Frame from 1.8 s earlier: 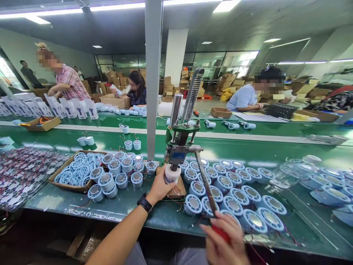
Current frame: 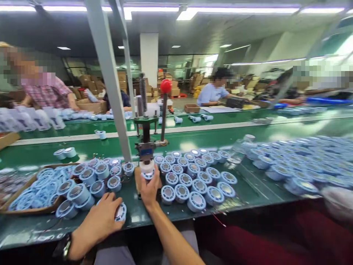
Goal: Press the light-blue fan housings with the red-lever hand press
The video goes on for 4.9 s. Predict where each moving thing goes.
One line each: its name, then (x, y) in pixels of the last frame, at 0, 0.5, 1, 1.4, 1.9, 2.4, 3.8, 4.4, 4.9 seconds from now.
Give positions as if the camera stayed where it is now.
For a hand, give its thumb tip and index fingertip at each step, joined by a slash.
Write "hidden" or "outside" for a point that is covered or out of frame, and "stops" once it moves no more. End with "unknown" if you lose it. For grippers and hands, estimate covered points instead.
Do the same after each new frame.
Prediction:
red-knobbed press lever: (165, 103) (165, 103) (165, 103) (165, 103) (165, 103) (165, 103) (165, 103) (166, 106) (184, 176)
light-blue fan housing: (120, 213) (123, 194) (120, 197) (134, 209) (155, 213) (154, 210) (137, 207) (147, 172) (148, 174)
light-blue slotted ring cover: hidden hidden hidden (23, 204) (125, 211) (130, 202) (138, 205) (147, 170) (148, 172)
left hand: (118, 217)/(121, 205) (123, 200)/(119, 184) (38, 197)/(35, 194) (31, 206)/(35, 200) (124, 214)/(128, 201) (130, 218)/(133, 193) (138, 212)/(133, 195) (151, 175)/(148, 164) (153, 180)/(145, 163)

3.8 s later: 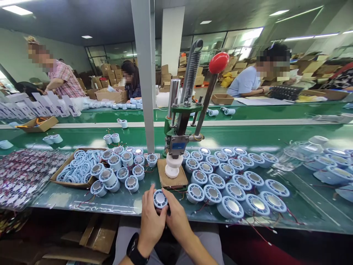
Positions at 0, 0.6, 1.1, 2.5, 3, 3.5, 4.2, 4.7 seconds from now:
red-knobbed press lever: (212, 83) (208, 91) (233, 180) (210, 86) stops
light-blue fan housing: (161, 200) (172, 166) (172, 168) (151, 196) (336, 218) hidden hidden hidden
light-blue fan housing: (132, 183) (132, 183) (132, 183) (132, 183) (132, 183) (132, 183) (158, 202) (170, 206)
light-blue slotted ring cover: (161, 198) (172, 164) (172, 166) (151, 193) (343, 217) hidden hidden hidden
light-blue slotted ring cover: hidden hidden hidden hidden (68, 174) (127, 205) (131, 202) (138, 197)
left hand: (161, 205)/(156, 187) (177, 170)/(172, 158) (178, 175)/(168, 156) (71, 176)/(75, 172) (75, 166)/(73, 170) (118, 211)/(124, 217) (131, 207)/(134, 194) (139, 202)/(138, 185)
right hand: (165, 209)/(159, 191) (213, 52)/(201, 63) (233, 109)/(212, 111) (148, 203)/(144, 192) (320, 202)/(327, 204) unknown

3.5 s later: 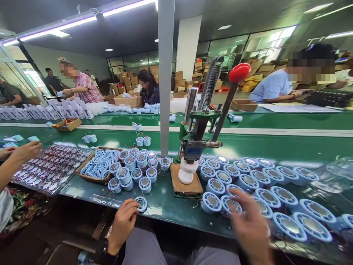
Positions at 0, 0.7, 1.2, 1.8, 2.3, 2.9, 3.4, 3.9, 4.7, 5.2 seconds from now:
red-knobbed press lever: (231, 93) (231, 93) (231, 93) (231, 93) (231, 93) (227, 100) (252, 113) (259, 127) (232, 94) (232, 94)
light-blue fan housing: (145, 185) (171, 205) (183, 210) (168, 207) (165, 209) (176, 172) (186, 175) (186, 176) (191, 175) outside
light-blue slotted ring cover: (141, 204) (144, 202) (150, 198) (167, 205) (165, 206) (176, 170) (187, 173) (186, 174) (191, 173) outside
left hand: (132, 208)/(137, 214) (143, 207)/(147, 195) (151, 203)/(151, 186) (165, 214)/(170, 189) (163, 216)/(166, 193) (181, 178)/(179, 165) (192, 182)/(186, 161) (179, 182)/(179, 163) (118, 173)/(121, 164) unknown

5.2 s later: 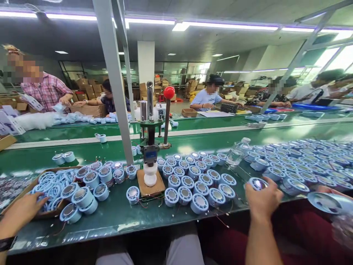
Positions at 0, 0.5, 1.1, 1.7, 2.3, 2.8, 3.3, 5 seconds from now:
red-knobbed press lever: (168, 109) (168, 109) (168, 109) (168, 109) (168, 109) (169, 112) (180, 189) (168, 108)
light-blue fan housing: (133, 194) (133, 194) (143, 214) (137, 211) (134, 203) (151, 178) (152, 180) (251, 190)
light-blue slotted ring cover: hidden (26, 194) (120, 211) (136, 208) (134, 200) (150, 175) (151, 177) (253, 188)
right hand: (244, 179)/(255, 178) (172, 191)/(168, 181) (142, 220)/(137, 210) (140, 217)/(139, 197) (159, 167)/(151, 151) (165, 84)/(158, 93) (185, 213)/(178, 214) (247, 187)/(250, 182)

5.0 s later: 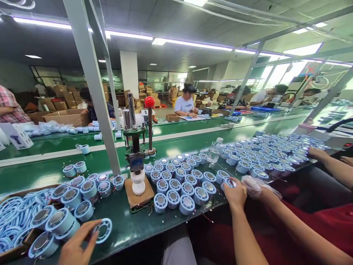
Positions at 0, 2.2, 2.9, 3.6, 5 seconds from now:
light-blue fan housing: hidden hidden (139, 223) (129, 224) (129, 223)
light-blue slotted ring cover: (102, 230) (90, 243) (99, 245) (129, 221) (129, 220)
left hand: (96, 230)/(97, 223) (93, 249)/(90, 230) (101, 255)/(105, 226) (130, 230)/(124, 209) (131, 228)/(125, 214)

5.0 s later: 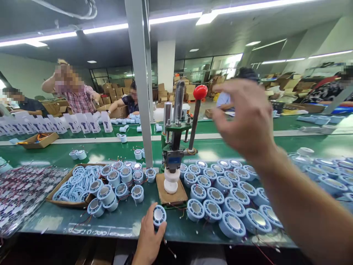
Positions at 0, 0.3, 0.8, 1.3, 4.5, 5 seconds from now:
red-knobbed press lever: (197, 110) (195, 116) (195, 116) (220, 165) hidden (198, 109)
light-blue fan housing: (159, 216) (160, 195) (171, 182) (171, 185) hidden hidden
light-blue fan housing: (137, 194) (137, 194) (137, 194) (137, 194) hidden (178, 237)
light-blue slotted ring cover: (159, 214) (160, 193) (171, 179) (170, 182) hidden hidden
light-blue slotted ring cover: hidden hidden hidden hidden (136, 220) (150, 224)
left hand: (161, 223)/(156, 206) (164, 202)/(160, 187) (177, 188)/(173, 173) (175, 192)/(166, 171) (142, 222)/(142, 210) (142, 215)/(149, 205)
right hand: (207, 114)/(206, 99) (194, 84)/(183, 92) (201, 78)/(190, 87) (221, 174)/(223, 168) unknown

